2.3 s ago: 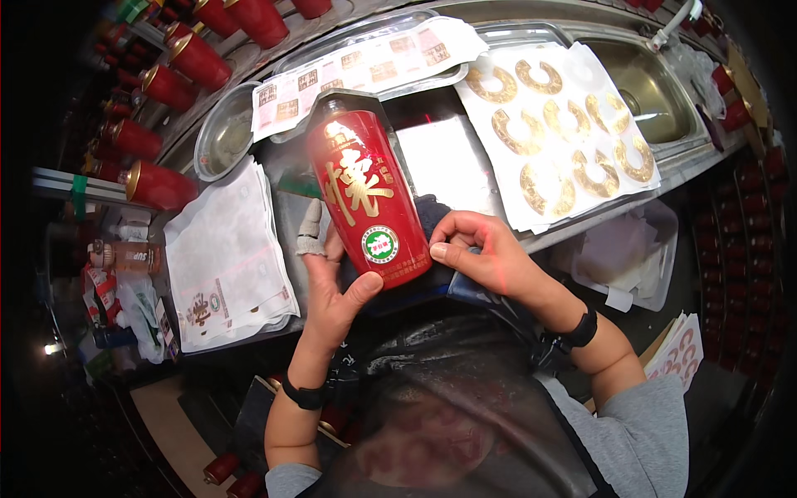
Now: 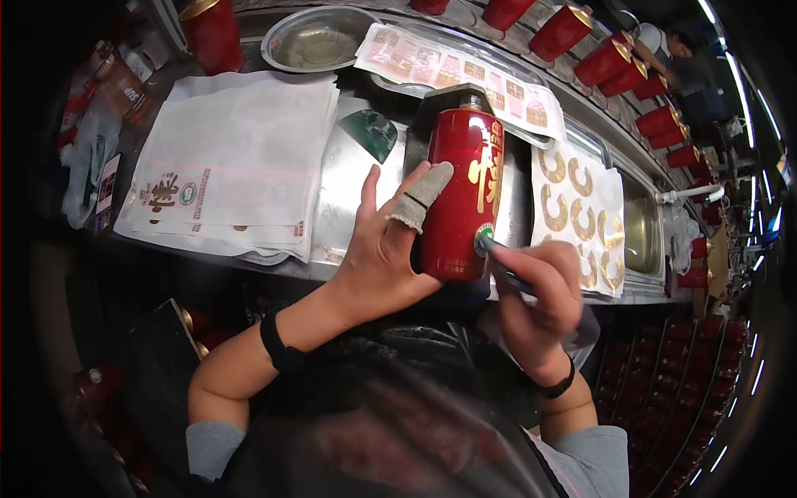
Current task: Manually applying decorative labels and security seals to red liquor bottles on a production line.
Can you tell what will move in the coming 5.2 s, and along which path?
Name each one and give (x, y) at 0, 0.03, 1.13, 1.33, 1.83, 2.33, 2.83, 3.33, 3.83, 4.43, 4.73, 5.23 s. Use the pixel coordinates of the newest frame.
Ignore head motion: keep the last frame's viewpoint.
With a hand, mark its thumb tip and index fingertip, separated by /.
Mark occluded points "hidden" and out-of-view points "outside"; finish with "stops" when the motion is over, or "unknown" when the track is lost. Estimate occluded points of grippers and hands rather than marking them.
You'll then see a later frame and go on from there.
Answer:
red liquor bottle: (461, 193) (460, 193) (483, 172) (480, 167) (447, 195) (449, 195) (452, 193) (455, 185) (342, 284) (194, 479) (187, 478) (179, 494)
dark blue squeegee card: (508, 268) (488, 260) (519, 265) (538, 195) (524, 126) (510, 184) (534, 210) (487, 259) hidden hidden hidden hidden
left hand: (447, 268)/(451, 179) (446, 267)/(451, 178) (478, 260)/(471, 207) (473, 266)/(466, 217) (438, 279)/(440, 189) (449, 212)/(450, 151) (431, 87)/(422, 93) (473, 88)/(453, 90) (245, 242)/(238, 228) (173, 488)/(176, 495) (172, 490)/(174, 496) (129, 445)/(120, 446)
right hand: (501, 276)/(505, 249) (491, 284)/(489, 260) (522, 237)/(527, 229) (532, 188)/(539, 176) (498, 135)/(506, 125) (507, 162)/(517, 154) (532, 199)/(539, 185) (449, 268)/(501, 197) (403, 313)/(394, 240) (392, 299)/(356, 242) (396, 294)/(355, 252) (390, 305)/(348, 269)

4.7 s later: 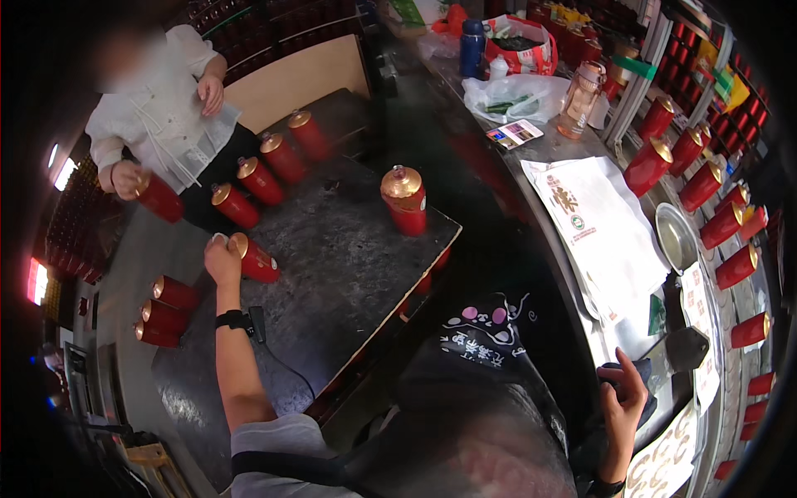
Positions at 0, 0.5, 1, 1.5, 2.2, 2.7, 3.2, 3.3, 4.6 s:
red liquor bottle: (405, 202) (405, 202) (407, 202) (433, 197) (629, 393) (630, 384) (635, 379) (636, 379) (644, 363)
dark blue squeegee card: hidden hidden hidden hidden (606, 455) (616, 441) hidden hidden outside
gold character decal with green seal: hidden hidden (416, 201) (445, 209) (647, 379) (648, 369) (653, 365) (656, 364) outside
left hand: (233, 239)/(225, 240) (301, 191)/(294, 178) (399, 172)/(389, 167) (430, 176)/(425, 168) (706, 350)/(708, 337) (690, 338)/(686, 329) (685, 334)/(678, 317) (683, 334)/(680, 313) (614, 397)/(668, 385)
right hand: (607, 389)/(620, 351) (604, 390)/(612, 353) (611, 407)/(623, 376) (613, 406)/(623, 373) (590, 433)/(636, 427) (602, 424)/(640, 417) (612, 413)/(647, 407) (612, 413)/(647, 407) unknown

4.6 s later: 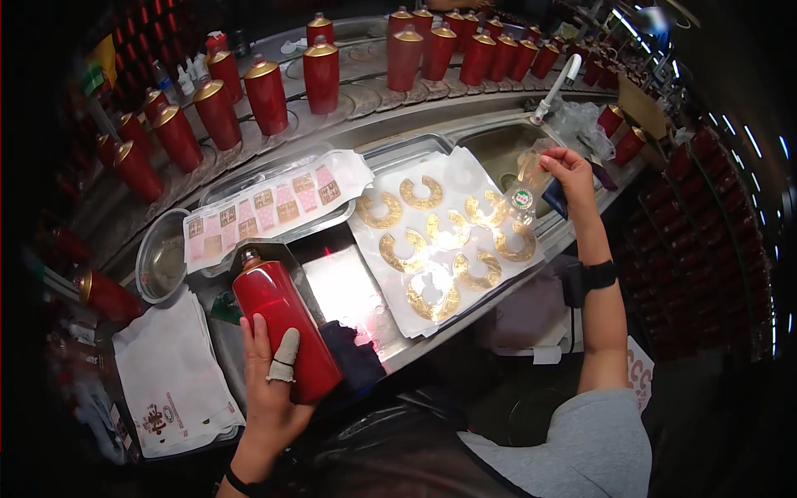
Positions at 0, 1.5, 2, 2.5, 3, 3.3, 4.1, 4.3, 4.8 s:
dark blue squeegee card: (557, 198) (458, 242) (409, 306) (336, 347) (320, 300) hidden hidden hidden hidden
gold character decal with green seal: (528, 184) (409, 217) (359, 281) (288, 359) (286, 324) stops
left hand: (320, 386)/(291, 330) (331, 383)/(270, 325) (340, 381)/(311, 324) (325, 392)/(252, 324) (318, 382)/(270, 321) (317, 381)/(267, 318) unknown
right hand: (541, 158)/(541, 152) (437, 189)/(431, 172) (379, 258)/(369, 241) (287, 315)/(272, 301) (282, 277)/(268, 249) (303, 348)/(259, 292) (312, 355)/(278, 290) (303, 340)/(272, 285) (317, 356)/(284, 299)

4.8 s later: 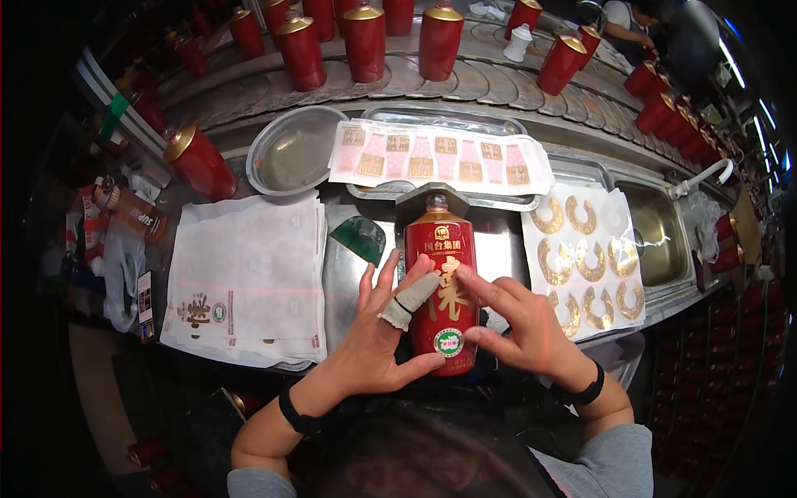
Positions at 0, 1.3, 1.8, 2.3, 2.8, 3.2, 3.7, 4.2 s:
right hand: (466, 334)/(464, 266) (466, 355)/(462, 284) (466, 362)/(457, 292) (462, 361)/(457, 287) (461, 344)/(460, 265) (460, 344)/(461, 263) (459, 341)/(462, 260) (475, 347)/(469, 279)

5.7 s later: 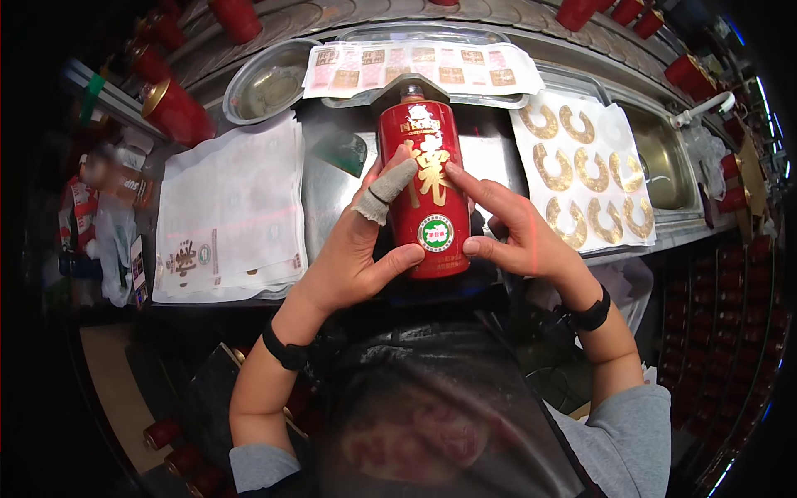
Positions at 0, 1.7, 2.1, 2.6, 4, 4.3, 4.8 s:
dark blue squeegee card: hidden (535, 167) hidden hidden hidden hidden (492, 223)
left hand: (424, 252)/(412, 162) (397, 255)/(359, 180) (414, 258)/(364, 186) (411, 255)/(364, 186) (404, 258)/(367, 195) (391, 258)/(357, 196) (419, 276)/(365, 199)
right hand: (467, 251)/(453, 166) (542, 163)/(535, 129) (467, 242)/(474, 218) (467, 248)/(472, 218) (457, 263)/(457, 224) (451, 254)/(447, 219) (487, 223)/(484, 184)

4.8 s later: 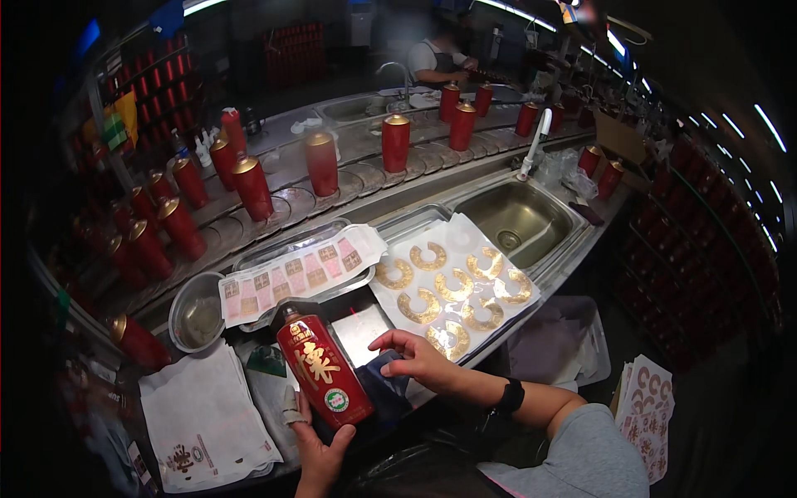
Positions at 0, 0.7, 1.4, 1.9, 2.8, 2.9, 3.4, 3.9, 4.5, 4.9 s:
dark blue squeegee card: (386, 371) (355, 369) (348, 371) (346, 370) (336, 365) (329, 366) (308, 293) (350, 397) (353, 333) (330, 332)
left hand: (352, 428)/(295, 390) (356, 423)/(301, 390) (361, 422)/(302, 387) (361, 423)/(303, 388) (370, 420)/(309, 387) (369, 420)/(306, 388) (365, 418)/(299, 385) (327, 415)/(282, 384) (339, 414)/(290, 381) (335, 408)/(298, 369)
right hand: (381, 373)/(369, 347) (356, 382)/(344, 352) (347, 382)/(332, 358) (346, 386)/(333, 357) (335, 374)/(319, 353) (330, 373)/(314, 352) (301, 305)/(293, 288) (354, 401)/(337, 393) (342, 325)/(348, 315) (322, 330)/(325, 314)

